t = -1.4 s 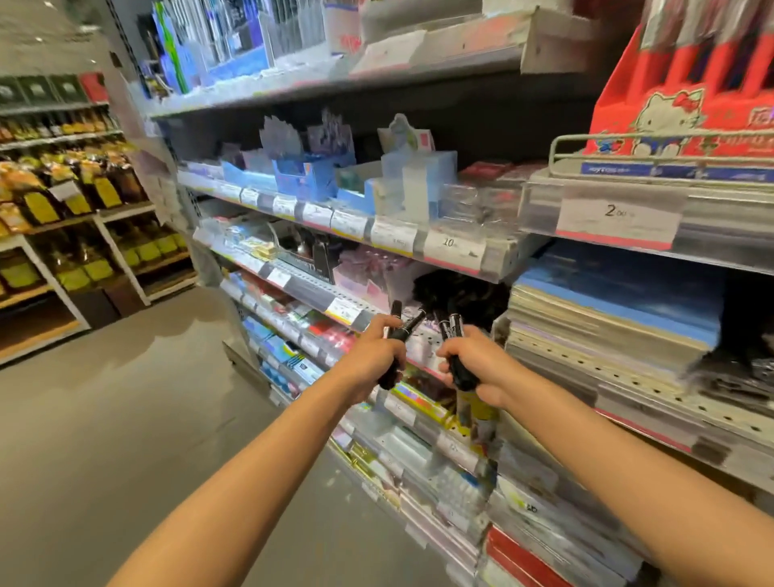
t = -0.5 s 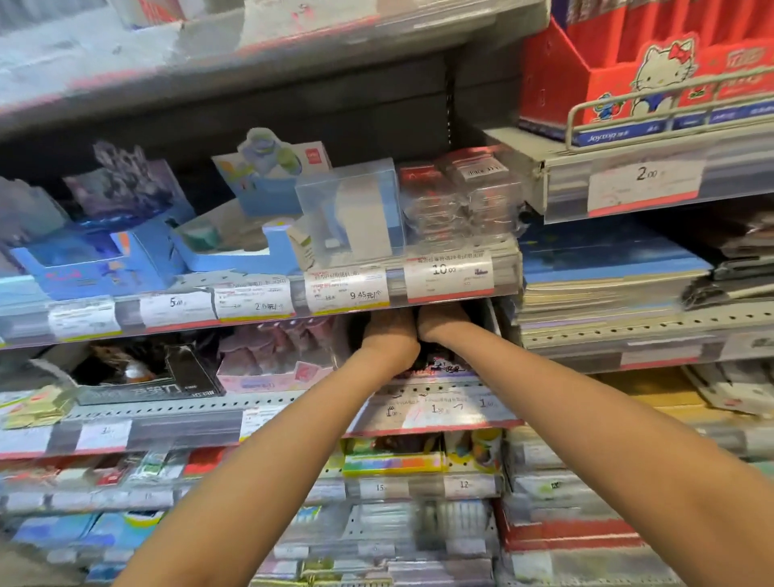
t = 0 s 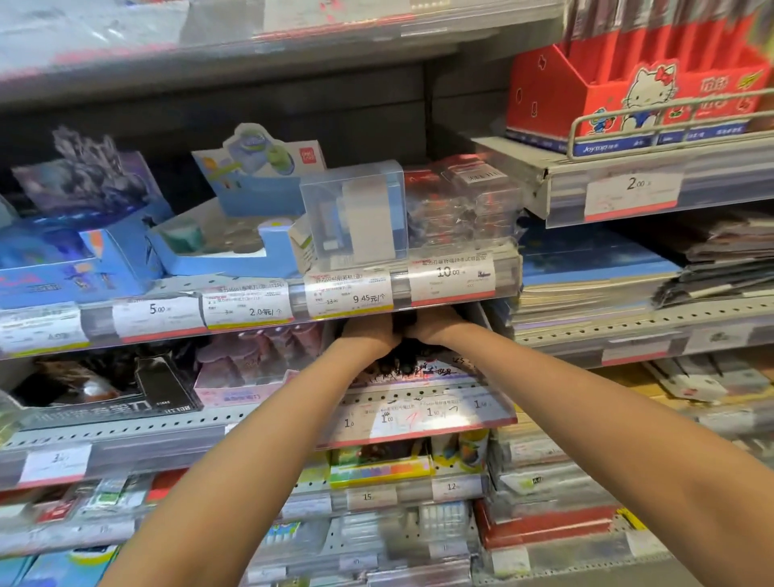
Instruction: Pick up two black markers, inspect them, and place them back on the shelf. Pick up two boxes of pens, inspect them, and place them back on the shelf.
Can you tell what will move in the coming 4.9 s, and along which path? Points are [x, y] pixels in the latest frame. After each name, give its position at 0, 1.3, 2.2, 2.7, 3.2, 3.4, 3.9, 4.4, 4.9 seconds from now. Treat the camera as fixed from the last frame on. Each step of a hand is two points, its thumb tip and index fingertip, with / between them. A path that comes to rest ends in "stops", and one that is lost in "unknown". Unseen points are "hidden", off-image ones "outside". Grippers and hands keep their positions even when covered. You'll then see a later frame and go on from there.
white pen box: [687, 378] [687, 378] [687, 378] [687, 378] [687, 378] [687, 378] [685, 382] [690, 379] [682, 413]
grey pen box: [737, 370] [737, 370] [737, 370] [737, 370] [737, 370] [737, 370] [713, 379] [727, 374] [727, 382]
left hand: [399, 325]/[393, 308] [388, 342]/[395, 331] [518, 376]/[514, 378] [739, 415]/[719, 417] [721, 384]/[718, 393] [691, 360]/[675, 385] [688, 355]/[648, 367] [685, 359]/[661, 363] [695, 414]/[654, 415]
right hand: [397, 325]/[401, 308] [416, 350]/[411, 333] [551, 365]/[545, 360] outside outside [736, 370]/[751, 373] [703, 361]/[732, 364] [738, 359]/[729, 366] [743, 376]/[711, 365]

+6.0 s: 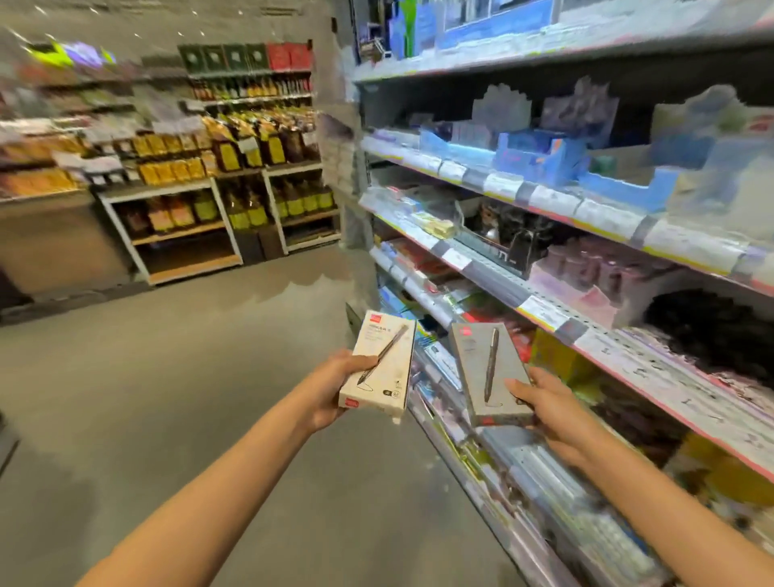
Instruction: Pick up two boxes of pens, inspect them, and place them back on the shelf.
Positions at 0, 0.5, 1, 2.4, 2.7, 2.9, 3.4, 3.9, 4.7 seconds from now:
white pen box: [379, 361] [333, 270] [333, 211] [377, 181] [382, 179] [378, 174] stops
grey pen box: [491, 372] [401, 272] [379, 211] [373, 178] [380, 176] [383, 179] [383, 181] [387, 181] [389, 181]
left hand: [377, 364]/[383, 364] [331, 269]/[338, 269] [329, 213]/[335, 210] [368, 191]/[380, 181] [372, 192]/[378, 182] [370, 194]/[386, 176] [377, 193]/[390, 183] [381, 189]/[383, 189] [381, 185]/[384, 187]
right hand: [500, 385]/[491, 369] [405, 279]/[404, 273] [383, 214]/[382, 210] [376, 179]/[383, 178] [381, 171]/[394, 176] [386, 173]/[394, 182] [376, 186]/[389, 186] [377, 182]/[400, 189] [383, 190]/[401, 189]

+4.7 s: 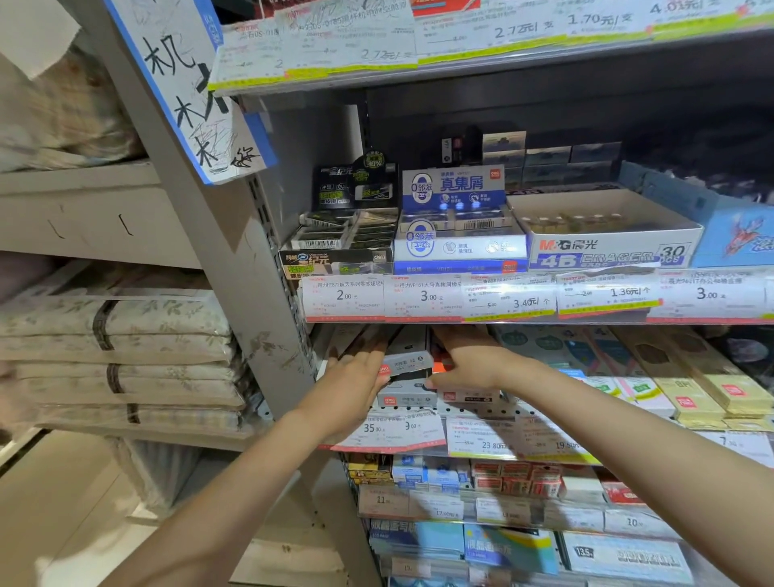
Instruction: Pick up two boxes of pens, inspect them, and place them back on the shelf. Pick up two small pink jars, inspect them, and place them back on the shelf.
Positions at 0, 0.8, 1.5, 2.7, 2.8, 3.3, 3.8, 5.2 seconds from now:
left hand: [386, 373]/[377, 370] [388, 379]/[387, 361] [426, 376]/[419, 353] unknown
right hand: [421, 385]/[433, 353] [421, 384]/[430, 345] [445, 383]/[448, 344] unknown

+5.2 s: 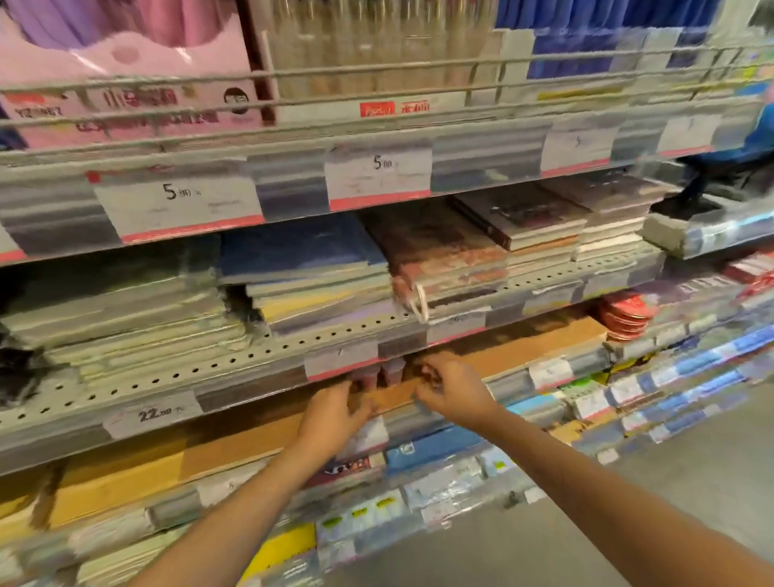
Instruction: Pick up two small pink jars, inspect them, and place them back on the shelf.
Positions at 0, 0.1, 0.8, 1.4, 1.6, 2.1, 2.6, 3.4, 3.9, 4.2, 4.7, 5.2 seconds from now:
small pink jar: [366, 378] [366, 378] [370, 374] [337, 407] [290, 442] outside hidden hidden outside outside outside outside
small pink jar: [393, 370] [393, 370] [397, 366] [374, 383] [332, 414] [80, 566] outside hidden outside outside hidden outside
left hand: [375, 400]/[364, 388] [379, 386]/[362, 377] [375, 375]/[371, 370] [354, 412]/[339, 391] [306, 445]/[293, 424] outside unknown
right hand: [417, 386]/[417, 377] [415, 381]/[419, 372] [394, 372]/[396, 360] [369, 396]/[359, 376] [332, 433]/[318, 408] outside/[50, 573] outside unknown

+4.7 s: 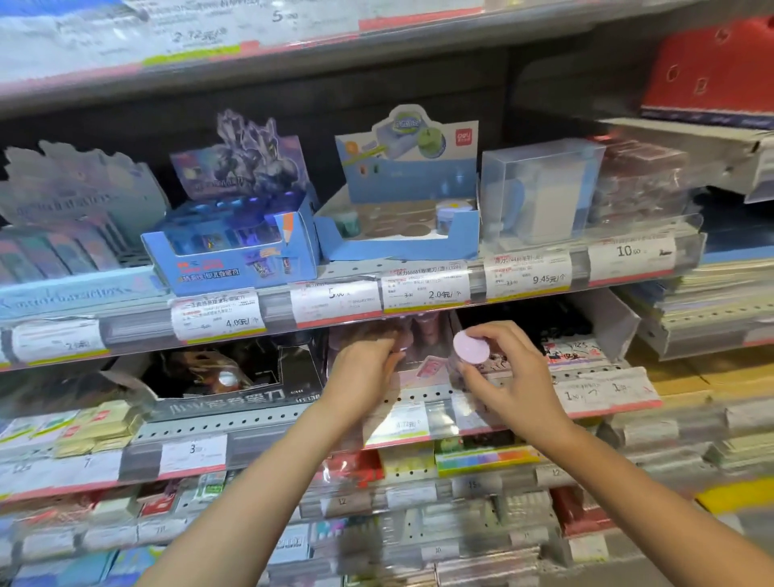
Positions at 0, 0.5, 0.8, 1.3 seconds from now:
small pink jar: [470, 351] [442, 329] [437, 330] [432, 334]
left hand: [401, 348]/[390, 353] [403, 345]/[413, 327] [400, 344]/[411, 329] [399, 344]/[408, 312]
right hand: [462, 363]/[462, 340] [435, 336]/[445, 321] [440, 341]/[431, 318] [432, 349]/[425, 331]

